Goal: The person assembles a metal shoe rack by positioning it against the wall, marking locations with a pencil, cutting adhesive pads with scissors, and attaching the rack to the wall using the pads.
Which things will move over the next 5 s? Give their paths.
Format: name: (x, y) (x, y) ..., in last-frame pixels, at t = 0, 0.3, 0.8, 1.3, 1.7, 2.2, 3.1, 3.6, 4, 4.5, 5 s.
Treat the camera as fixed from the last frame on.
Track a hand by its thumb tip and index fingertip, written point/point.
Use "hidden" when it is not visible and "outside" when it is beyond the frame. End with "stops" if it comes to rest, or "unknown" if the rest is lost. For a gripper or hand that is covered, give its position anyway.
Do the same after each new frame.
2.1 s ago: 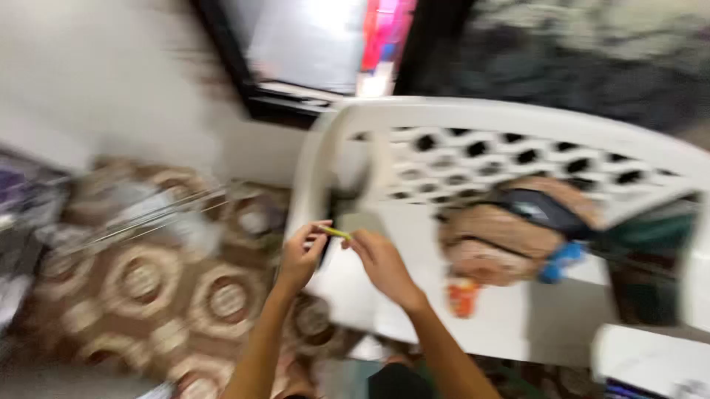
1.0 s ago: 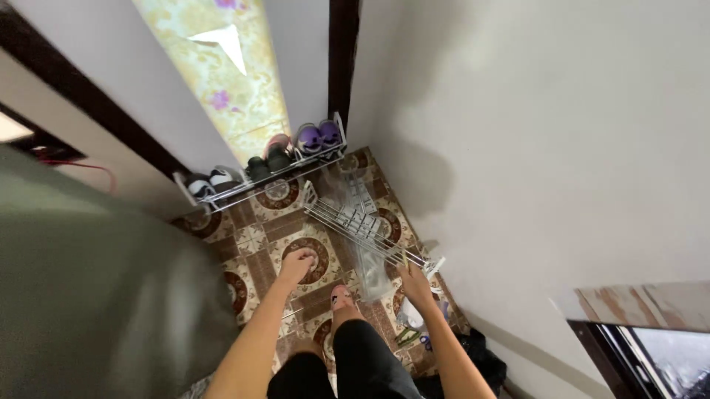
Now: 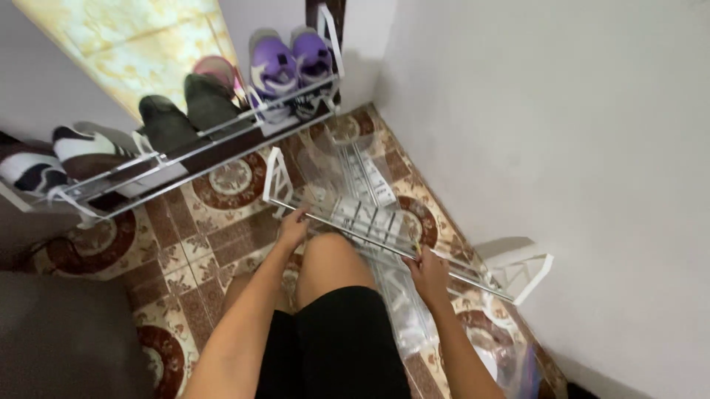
yellow pencil: (426, 246) (426, 226) (408, 146) (262, 29) outside outside outside outside outside outside outside
empty metal shoe rack with white ends: (383, 246) (309, 230) (269, 196) (120, 135) outside outside outside outside outside outside outside
left hand: (308, 221)/(307, 209) (298, 213)/(301, 203) (217, 175)/(212, 164) (148, 211)/(135, 211) (87, 162)/(100, 142) (89, 139)/(102, 126) (62, 125)/(72, 113) (77, 112)/(70, 105) (81, 107)/(97, 105) (44, 99)/(65, 87) (59, 86)/(78, 89)
right hand: (403, 257)/(418, 260) (412, 236)/(428, 240) (384, 164)/(417, 169) (235, 68)/(278, 67) (141, 39)/(182, 28) (114, 21)/(155, 9) outside outside outside (88, 1)/outside outside

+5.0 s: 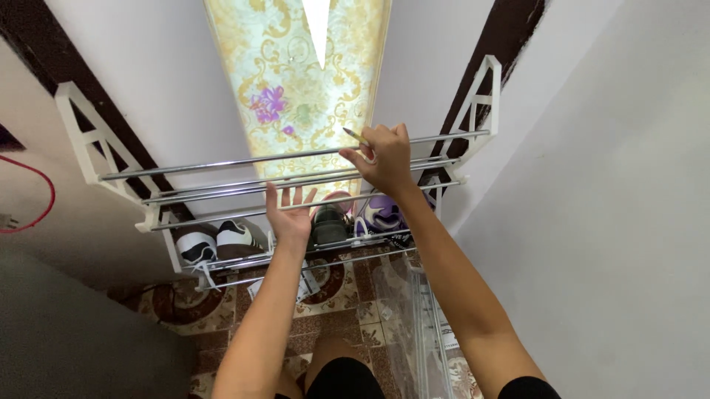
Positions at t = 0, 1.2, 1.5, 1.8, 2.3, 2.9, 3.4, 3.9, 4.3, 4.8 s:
yellow pencil: (357, 137) (367, 136) (366, 136) (369, 136) (499, 149) (492, 152) (485, 150) (484, 149) (487, 135) (549, 135)
left hand: (270, 185)/(272, 182) (285, 178)/(275, 183) (286, 178)/(276, 183) (285, 178)/(276, 183) (285, 178)/(276, 185) (283, 180)/(277, 181) stops
right hand: (337, 155)/(369, 157) (342, 156)/(374, 156) (343, 155)/(376, 157) (347, 153)/(374, 153) (467, 145)/(471, 142) (455, 167)/(471, 143) (459, 158)/(473, 136) (466, 152)/(473, 131) (465, 158)/(476, 130) (534, 143)/(521, 140)

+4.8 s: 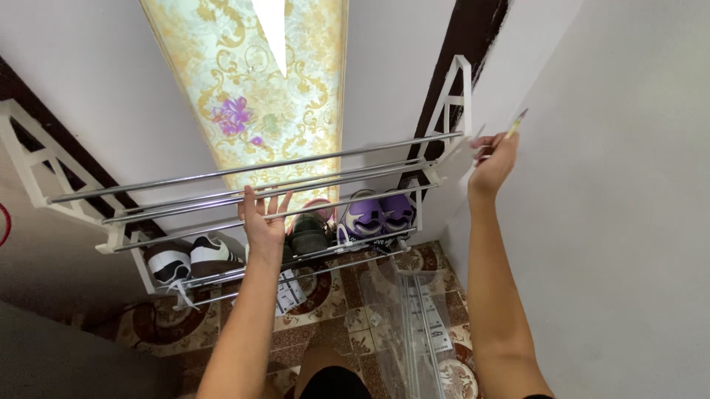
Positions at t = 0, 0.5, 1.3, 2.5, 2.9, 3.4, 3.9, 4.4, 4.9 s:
yellow pencil: (514, 126) (445, 94) (444, 87) (445, 83) (446, 83) (446, 82) (514, 51) (498, 47) (495, 62)
right hand: (500, 135)/(489, 133) (442, 103)/(442, 114) (440, 95)/(440, 109) (440, 91)/(434, 108) (441, 91)/(434, 106) (442, 90)/(437, 105) (482, 67)/(485, 73) (461, 71)/(479, 70) (462, 77)/(479, 82)

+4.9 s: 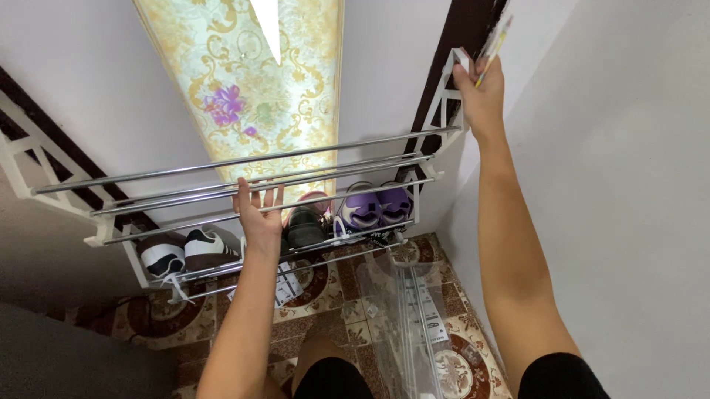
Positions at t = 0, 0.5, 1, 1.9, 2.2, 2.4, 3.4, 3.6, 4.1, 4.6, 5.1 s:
yellow pencil: (494, 51) (493, 120) (501, 141) (522, 183) (509, 149) (501, 132) (503, 124) (505, 126) (520, 113) (519, 114) (508, 89)
empty metal shoe rack with white ends: (277, 174) (278, 173) (280, 173) (300, 220) (313, 205) (325, 189) (310, 183) (297, 191) (300, 200) (304, 210) (292, 190)
left hand: (244, 182)/(234, 190) (244, 182)/(236, 187) (245, 181)/(237, 185) (253, 222)/(254, 216) (246, 213)/(258, 209) (245, 200)/(256, 199) (245, 195)/(250, 196) (241, 202)/(252, 194) (235, 214)/(252, 209) (116, 272)/(155, 273) (51, 198)/(56, 202)
right hand: (460, 67)/(477, 72) (463, 124)/(471, 133) (479, 140)/(477, 147) (480, 184)/(499, 190) (467, 150)/(488, 157) (462, 132)/(481, 138) (467, 126)/(482, 136) (470, 129)/(483, 139) (482, 132)/(499, 131) (485, 131)/(500, 128) (473, 105)/(489, 103)

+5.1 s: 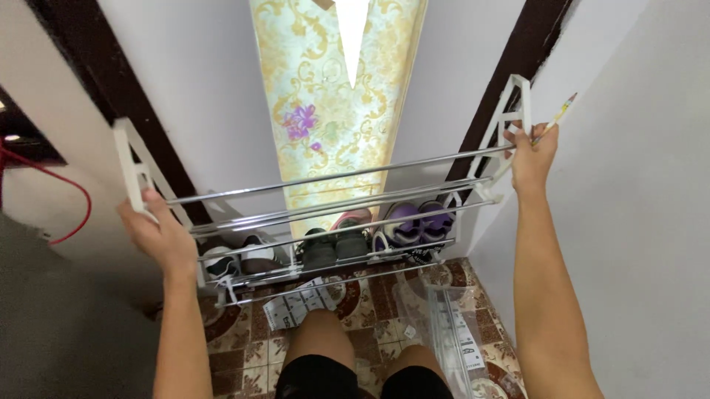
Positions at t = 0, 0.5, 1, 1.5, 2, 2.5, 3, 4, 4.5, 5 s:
empty metal shoe rack with white ends: (349, 202) (345, 190) (346, 187) (343, 185) (337, 187) (343, 191) stops
left hand: (150, 196)/(150, 199) (137, 179)/(147, 177) (137, 182)/(147, 177) (137, 184)/(146, 176) (140, 158)/(122, 137) (143, 150)/(142, 129) (143, 150)/(150, 135) (145, 155)/(156, 145) (150, 156)/(160, 147) (146, 162)/(152, 144)

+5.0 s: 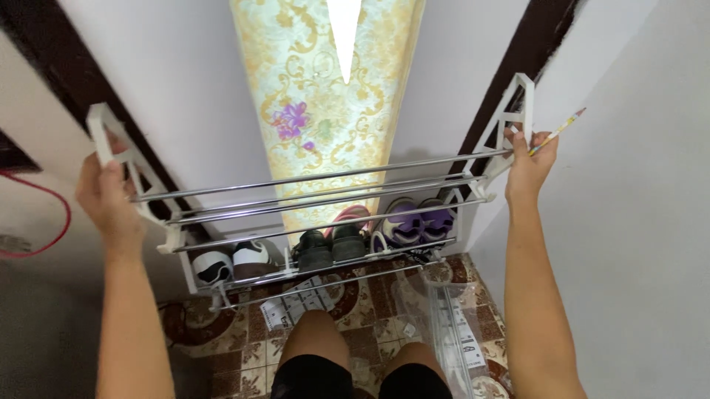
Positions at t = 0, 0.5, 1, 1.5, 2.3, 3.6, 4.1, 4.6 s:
yellow pencil: (557, 132) (555, 131) (553, 126) (553, 125) (557, 125) (554, 118) (525, 71) (163, 130)
left hand: (114, 168)/(120, 148) (112, 167)/(121, 149) (113, 166)/(123, 158) (116, 161)/(124, 142) stops
right hand: (520, 134)/(535, 140) (519, 131)/(533, 140) (519, 127)/(530, 136) (520, 126)/(533, 135) (524, 125)/(535, 136) (534, 124)/(543, 120) (508, 96)/(500, 90) (163, 134)/(158, 119)

